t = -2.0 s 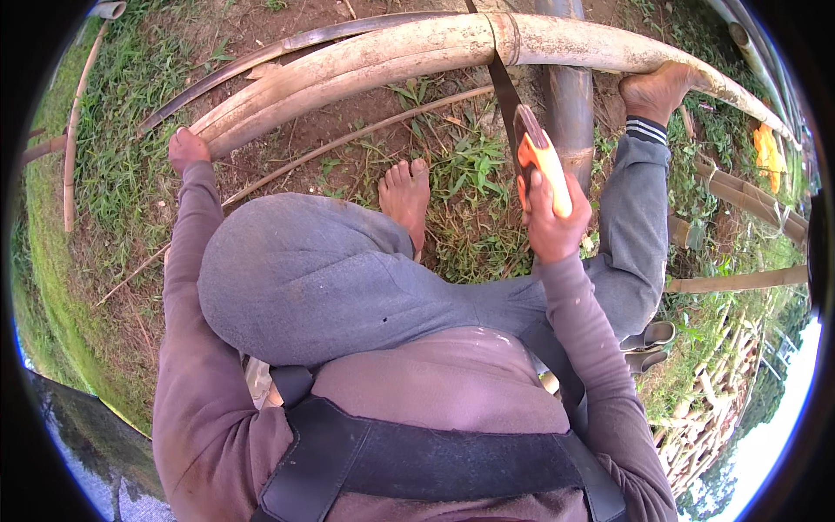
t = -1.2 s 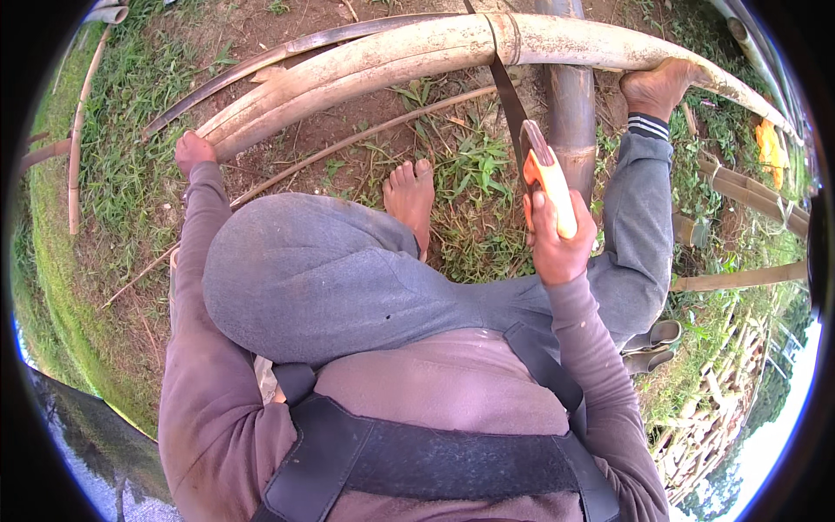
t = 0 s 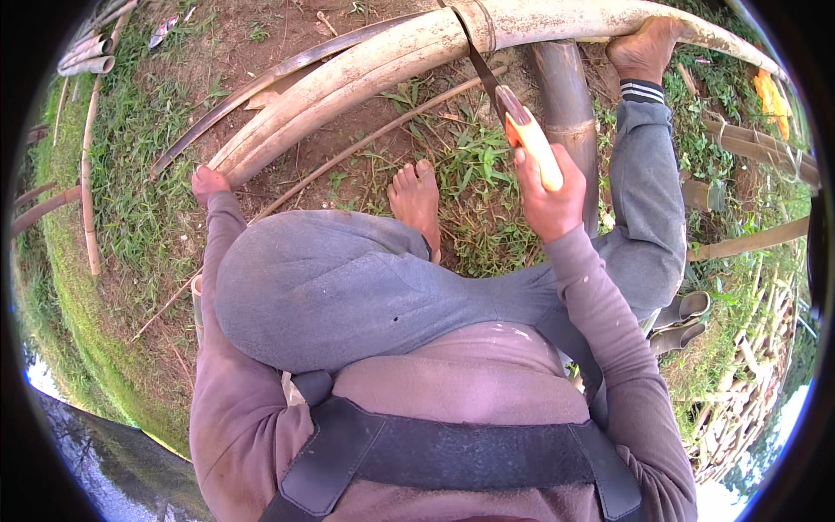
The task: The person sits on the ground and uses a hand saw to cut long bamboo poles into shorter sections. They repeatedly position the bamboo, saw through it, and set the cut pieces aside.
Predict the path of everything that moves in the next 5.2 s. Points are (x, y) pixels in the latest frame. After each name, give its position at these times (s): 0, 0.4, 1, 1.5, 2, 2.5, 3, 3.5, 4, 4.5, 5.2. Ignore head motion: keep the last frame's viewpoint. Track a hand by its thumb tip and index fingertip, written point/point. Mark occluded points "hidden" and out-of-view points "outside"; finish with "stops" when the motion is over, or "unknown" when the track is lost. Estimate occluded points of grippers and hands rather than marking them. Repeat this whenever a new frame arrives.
hand saw with orange handle: (500, 94) (474, 50) (497, 107) (510, 135) (500, 108) (488, 73) (504, 76) (513, 75) (522, 28) (530, 44) (483, 23)
long pale bamboo pole: (620, 18) (620, 18) (620, 18) (606, 18) (588, 18) (587, 14) outside outside outside outside outside
short split bamboo section: (333, 86) (320, 87) (331, 87) (335, 87) (337, 85) (339, 77) (332, 56) (311, 58) (312, 54) (326, 61) (377, 81)
left hand: (200, 168)/(201, 173) (291, 104)/(244, 65) (331, 125)/(312, 64) (330, 128)/(313, 67) (330, 127)/(314, 67) (328, 125)/(311, 65) (320, 108)/(301, 50) (317, 99)/(279, 44) (327, 92)/(286, 46) (335, 101)/(291, 54) (379, 127)/(351, 88)
right hand: (513, 156)/(520, 159) (479, 96)/(490, 107) (514, 176)/(526, 181) (517, 196)/(531, 197) (506, 171)/(520, 174) (491, 141)/(507, 143) (496, 152)/(514, 152) (521, 170)/(538, 167) (533, 120)/(551, 118) (558, 160)/(567, 149) (515, 125)/(547, 117)

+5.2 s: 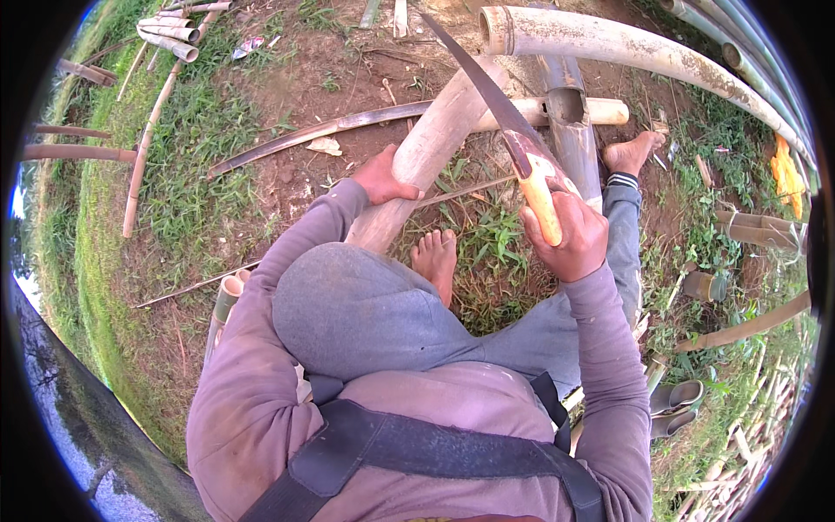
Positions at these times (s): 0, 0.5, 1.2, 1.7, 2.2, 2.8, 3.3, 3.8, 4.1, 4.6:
hand saw with orange handle: (509, 124) (514, 166) (555, 216) (495, 213) (481, 228) stops
short split bamboo section: (424, 154) (463, 159) (500, 205) (263, 169) (785, 259) outside hidden hidden hidden hidden
left hand: (418, 195)/(402, 154) (457, 197)/(435, 159) (451, 239)/(464, 189) (264, 201)/(251, 166) (738, 317)/(775, 200) outside unknown
right hand: (523, 213)/(550, 208) (525, 274)/(550, 272) (551, 330)/(569, 324) (490, 275)/(510, 261) (637, 292)/(667, 223) unknown

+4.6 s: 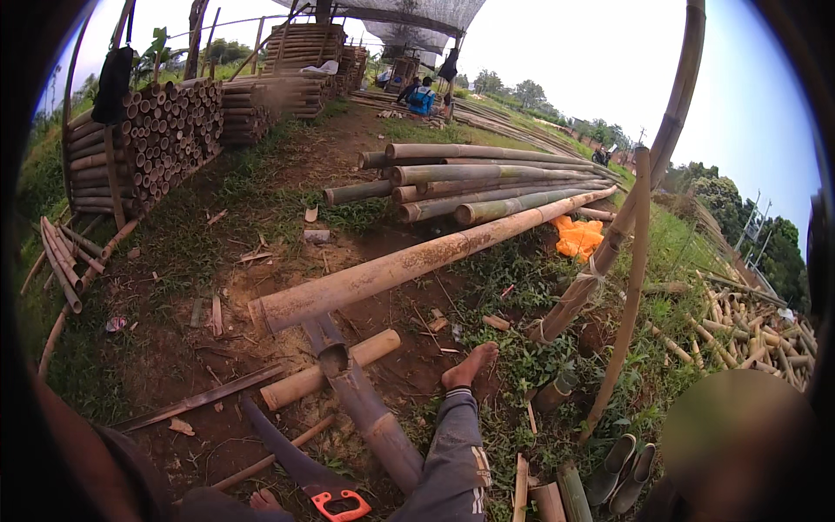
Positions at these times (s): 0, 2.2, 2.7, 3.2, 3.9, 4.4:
long pale bamboo pole: (444, 251) (465, 300) (432, 308) (366, 306) (295, 320) (336, 317)
left hand: outside/(222, 465) (134, 474)/(103, 428) (138, 474)/(103, 417) (77, 445)/(75, 412) (71, 415)/(79, 397) unknown
right hand: (696, 369)/(716, 338) (389, 338)/(367, 328) (502, 286)/(467, 267) (381, 314)/(347, 304) (460, 310)/(423, 320) (435, 276)/(409, 268)

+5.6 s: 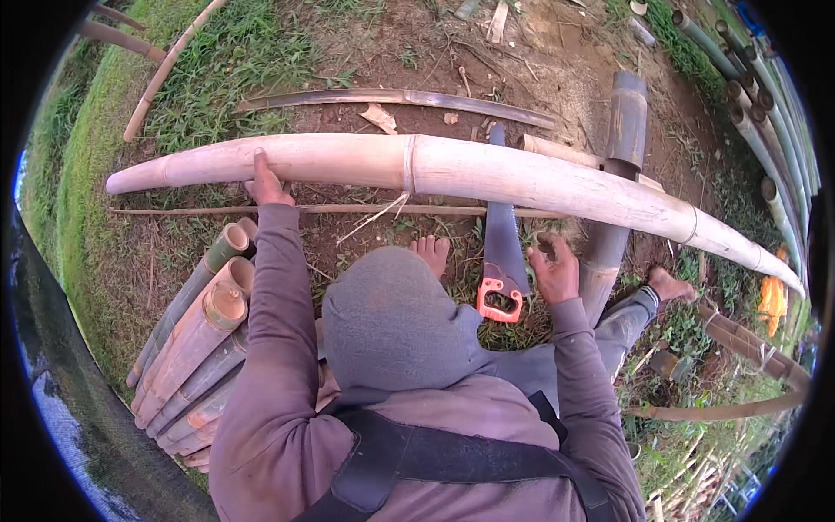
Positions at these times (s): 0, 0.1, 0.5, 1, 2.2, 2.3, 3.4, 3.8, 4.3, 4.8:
hand saw with orange handle: (502, 248) (502, 248) (497, 247) (509, 257) (493, 260) (494, 260) (452, 172) (446, 168) (457, 151) (444, 145)
long pale bamboo pole: (483, 171) (491, 176) (518, 182) (518, 182) (518, 182) (518, 182) (466, 142) (479, 128) stops
thin bamboo measuring stick: (339, 209) (339, 209) (339, 209) (310, 193) (320, 211) stops
left hand: (262, 148)/(256, 160) (256, 149)/(257, 157) (292, 178)/(290, 173) (365, 189)/(370, 173) (370, 188)/(378, 193) (356, 187)/(350, 182) (319, 158)/(317, 103) (323, 143)/(313, 91) (307, 137)/(315, 86) (301, 133)/(315, 80)
right hand: (543, 252)/(553, 239) (528, 259)/(538, 244) (476, 312)/(489, 291) (508, 315)/(527, 302) (518, 313)/(540, 301) (521, 313)/(541, 301) (493, 260)/(493, 252) (459, 245)/(464, 230) (466, 226)/(469, 218) (464, 212)/(462, 207)

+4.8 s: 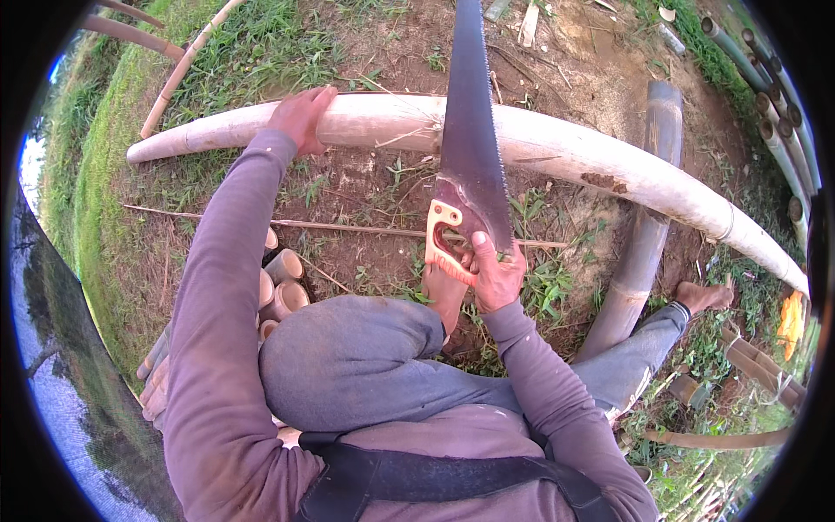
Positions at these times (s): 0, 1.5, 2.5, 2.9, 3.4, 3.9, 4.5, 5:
hand saw with orange handle: (470, 159) (523, 133) (468, 146) (525, 125) (469, 144) (469, 148) (467, 145) (463, 152)
right hand: (491, 233)/(490, 228) (511, 213)/(507, 205) (508, 199)/(503, 197) (525, 191)/(518, 190) (497, 204)/(493, 203) (510, 209)/(507, 208) (499, 202)/(494, 199) (501, 216)/(509, 198)

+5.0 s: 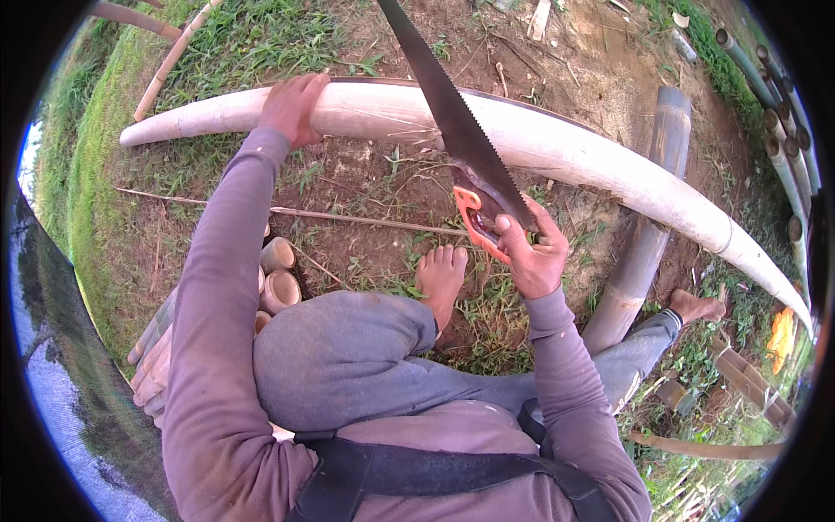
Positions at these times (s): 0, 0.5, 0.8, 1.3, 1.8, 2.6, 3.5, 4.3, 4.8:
hand saw with orange handle: (467, 146) (567, 160) (504, 159) (447, 86) (383, 100) (545, 120) (489, 105) (585, 187) (336, 83)
long pale bamboo pole: (511, 134) (509, 150) (509, 132) (519, 146) (525, 147) (537, 155) (532, 155) (529, 144) (534, 147)
left hand: (314, 129)/(326, 76) (317, 137)/(320, 88) (322, 114)/(324, 82) (335, 120)/(321, 64) (306, 95)/(304, 70) (250, 66)/(302, 58) (203, 108)/(214, 102) (219, 115)/(222, 109) (213, 112)/(219, 106)
right hand: (504, 216)/(512, 197) (674, 239)/(676, 191) (636, 161)/(620, 96) (552, 41)/outside (446, 76)/outside (702, 52)/outside (579, 53)/outside (697, 178)/(695, 102) (373, 33)/outside

